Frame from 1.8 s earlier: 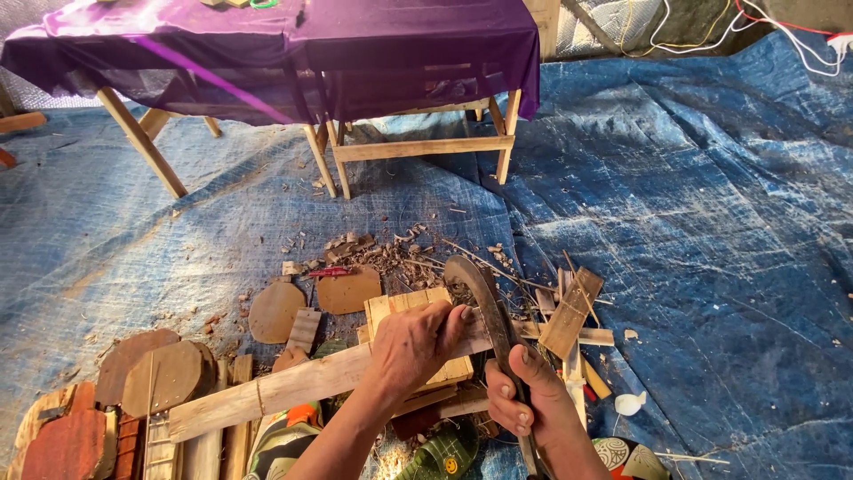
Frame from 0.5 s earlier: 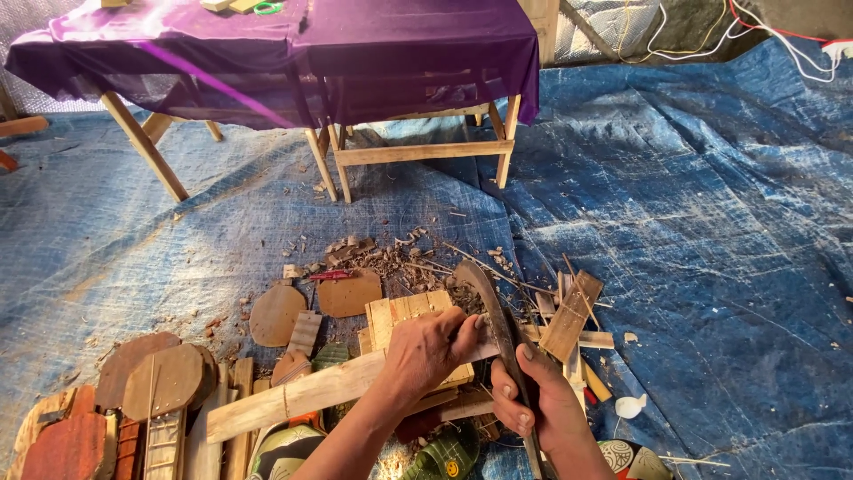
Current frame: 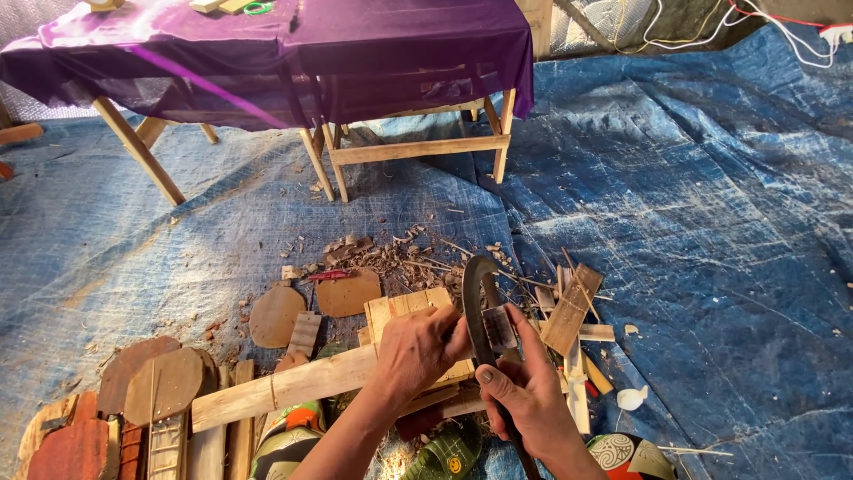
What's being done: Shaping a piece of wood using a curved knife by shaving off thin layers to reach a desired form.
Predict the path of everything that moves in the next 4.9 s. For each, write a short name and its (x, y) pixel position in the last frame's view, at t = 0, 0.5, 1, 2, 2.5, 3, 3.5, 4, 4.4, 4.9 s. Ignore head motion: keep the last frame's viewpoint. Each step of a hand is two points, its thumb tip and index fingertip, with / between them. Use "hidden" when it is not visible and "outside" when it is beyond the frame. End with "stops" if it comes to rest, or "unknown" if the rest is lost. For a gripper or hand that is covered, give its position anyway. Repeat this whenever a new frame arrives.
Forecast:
long flat wooden slat: (357, 371) (357, 367) (348, 372) (346, 399) (343, 399) (336, 393) (338, 395) (345, 395) (337, 406) (331, 412)
curved sickle-like knife: (482, 349) (484, 348) (482, 349) (484, 341) (528, 340) (517, 347) (518, 344) (520, 348) (517, 352) (526, 356)
left hand: (473, 321)/(449, 337) (469, 319)/(452, 336) (462, 321)/(447, 338) (476, 336)/(458, 350) (478, 332)/(466, 341) (475, 330)/(463, 342) (477, 330)/(465, 347) (480, 330)/(470, 346) (481, 333)/(466, 350) (479, 351)/(464, 369)
right hand: (485, 369)/(508, 306) (487, 371)/(506, 307) (489, 377)/(505, 307) (483, 366)/(510, 319) (551, 347)/(517, 318) (519, 375)/(498, 331) (519, 377)/(500, 324) (514, 389)/(521, 306) (508, 390)/(523, 313) (523, 395)/(510, 350)

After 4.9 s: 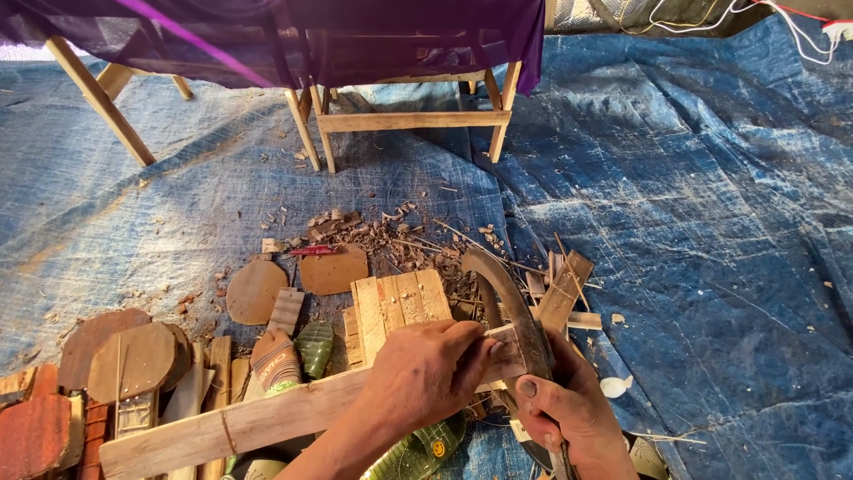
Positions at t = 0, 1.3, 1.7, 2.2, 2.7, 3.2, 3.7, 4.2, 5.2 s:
long flat wooden slat: (325, 404) (335, 397) (315, 393) (318, 391) (322, 389) (313, 400) (317, 392) (320, 383) (337, 375)
curved sickle-like knife: (532, 347) (515, 343) (520, 338) (516, 337) (522, 336) (521, 341) (518, 339) (524, 344) (498, 356)
left hand: (487, 342)/(470, 360) (474, 332)/(452, 348) (477, 326)/(452, 344) (481, 327)/(454, 345) (484, 326)/(458, 349) (485, 335)/(459, 354) (476, 334)/(452, 348) (479, 329)/(457, 340) (470, 336)/(471, 331)
right hand: (528, 387)/(514, 339) (516, 368)/(491, 335) (525, 359)/(499, 336) (517, 356)/(497, 338) (525, 356)/(502, 337) (525, 354)/(500, 345) (534, 344)/(513, 374) (544, 360)/(516, 304) (502, 389)/(528, 317)

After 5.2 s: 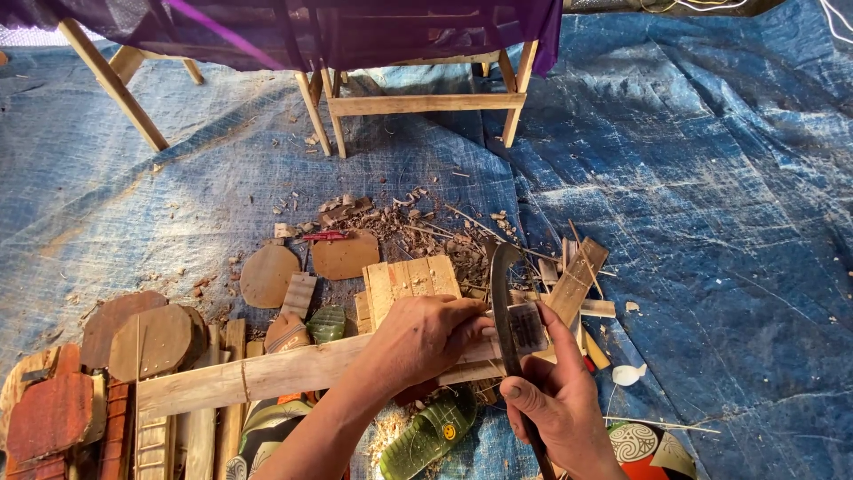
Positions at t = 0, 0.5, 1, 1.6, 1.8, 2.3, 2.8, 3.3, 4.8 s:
long flat wooden slat: (346, 361) (331, 376) (335, 385) (380, 354) (385, 350) (381, 349) (362, 359) (357, 355) (330, 386)
curved sickle-like knife: (508, 344) (507, 344) (504, 328) (511, 344) (465, 390) (557, 334) (537, 351) (575, 340) (558, 347)
left hand: (480, 324)/(481, 319) (487, 335)/(473, 337) (497, 337)/(477, 335) (495, 331)/(484, 294) (499, 335)/(485, 294) (493, 303)/(489, 291) (506, 321)/(496, 306) (514, 324)/(505, 307) (519, 362)/(495, 340)
right hand: (512, 377)/(538, 306) (511, 377)/(531, 316) (495, 365)/(532, 306) (484, 350)/(488, 363) (438, 374)/(453, 359) (572, 325)/(554, 334) (555, 362)/(553, 291) (610, 362)/(559, 311) (579, 367)/(540, 337)

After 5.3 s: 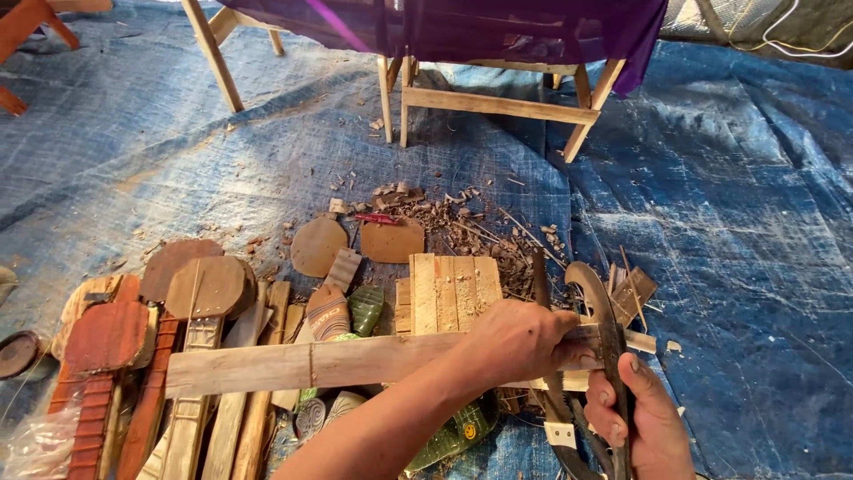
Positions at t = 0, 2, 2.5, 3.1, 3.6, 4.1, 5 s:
long flat wooden slat: (389, 360) (453, 335) (515, 339) (544, 316) (574, 315) stops
curved sickle-like knife: (610, 347) (631, 342) hidden hidden hidden hidden hidden
left hand: (589, 358)/(561, 341) (570, 345)/(553, 329) (539, 298)/(527, 287) (550, 277)/(552, 264) (597, 300)/(587, 275) (581, 273)/(572, 289) (587, 294)/(583, 276)
right hand: (633, 356)/(599, 357) (636, 349)/(633, 331) unknown

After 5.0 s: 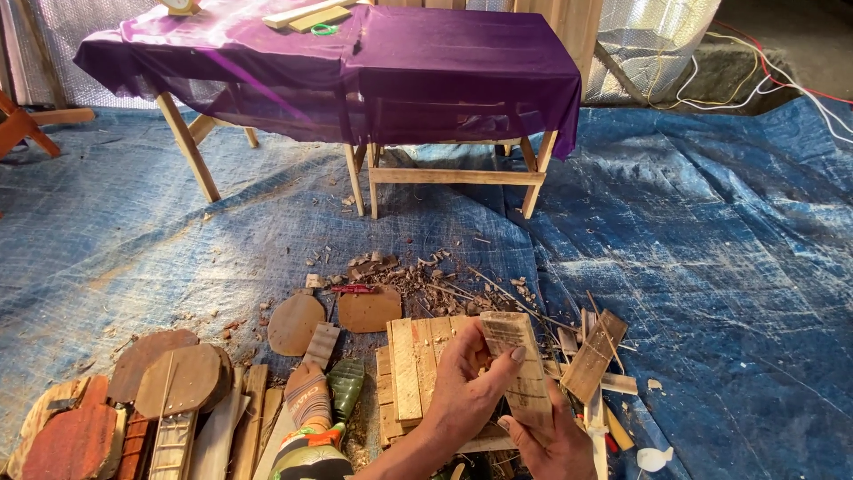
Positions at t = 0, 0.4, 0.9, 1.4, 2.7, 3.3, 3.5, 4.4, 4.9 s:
long flat wooden slat: (520, 373) (524, 377) (520, 382) (527, 384) (596, 429) (535, 404) (517, 401) (418, 410) (422, 427)
left hand: (522, 357)/(517, 338) (506, 347)/(522, 342) (516, 354)/(521, 342) (491, 332)/(516, 318) (558, 444)/(558, 432) (524, 366)/(530, 368) (511, 353)/(516, 350) (359, 274)/(372, 275) (371, 281)/(385, 282)
right hand: (511, 431)/(544, 380) (511, 431)/(541, 379) (510, 433)/(540, 379) (510, 435)/(536, 387) (600, 392)/(592, 367) (509, 444)/(546, 377) (498, 453)/(535, 383) (440, 477)/(455, 424) (424, 443)/(446, 422)

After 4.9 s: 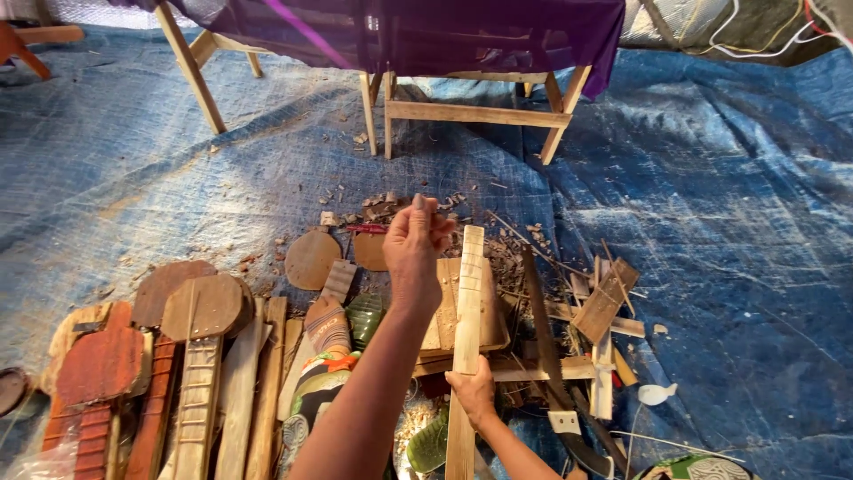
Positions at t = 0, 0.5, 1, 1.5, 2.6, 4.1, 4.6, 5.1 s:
curved sickle-like knife: (489, 446) (489, 446) (489, 446) outside (515, 427) hidden hidden hidden
thin wooden stick: hidden hidden hidden hidden hidden (588, 332) (588, 336) (578, 308)
left hand: (422, 205)/(435, 208) (450, 208)/(464, 216) (456, 213)/(470, 222) (430, 216)/(441, 221) (461, 258)/(461, 252) (569, 354)/(568, 343) (562, 350)/(568, 355) (557, 327)/(561, 335)
right hand: (450, 373)/(469, 357) (430, 372)/(466, 331) (478, 474)/(494, 436) outside/(528, 477) outside (607, 312)/(605, 307) (633, 334)/(598, 294) (591, 355)/(579, 347)

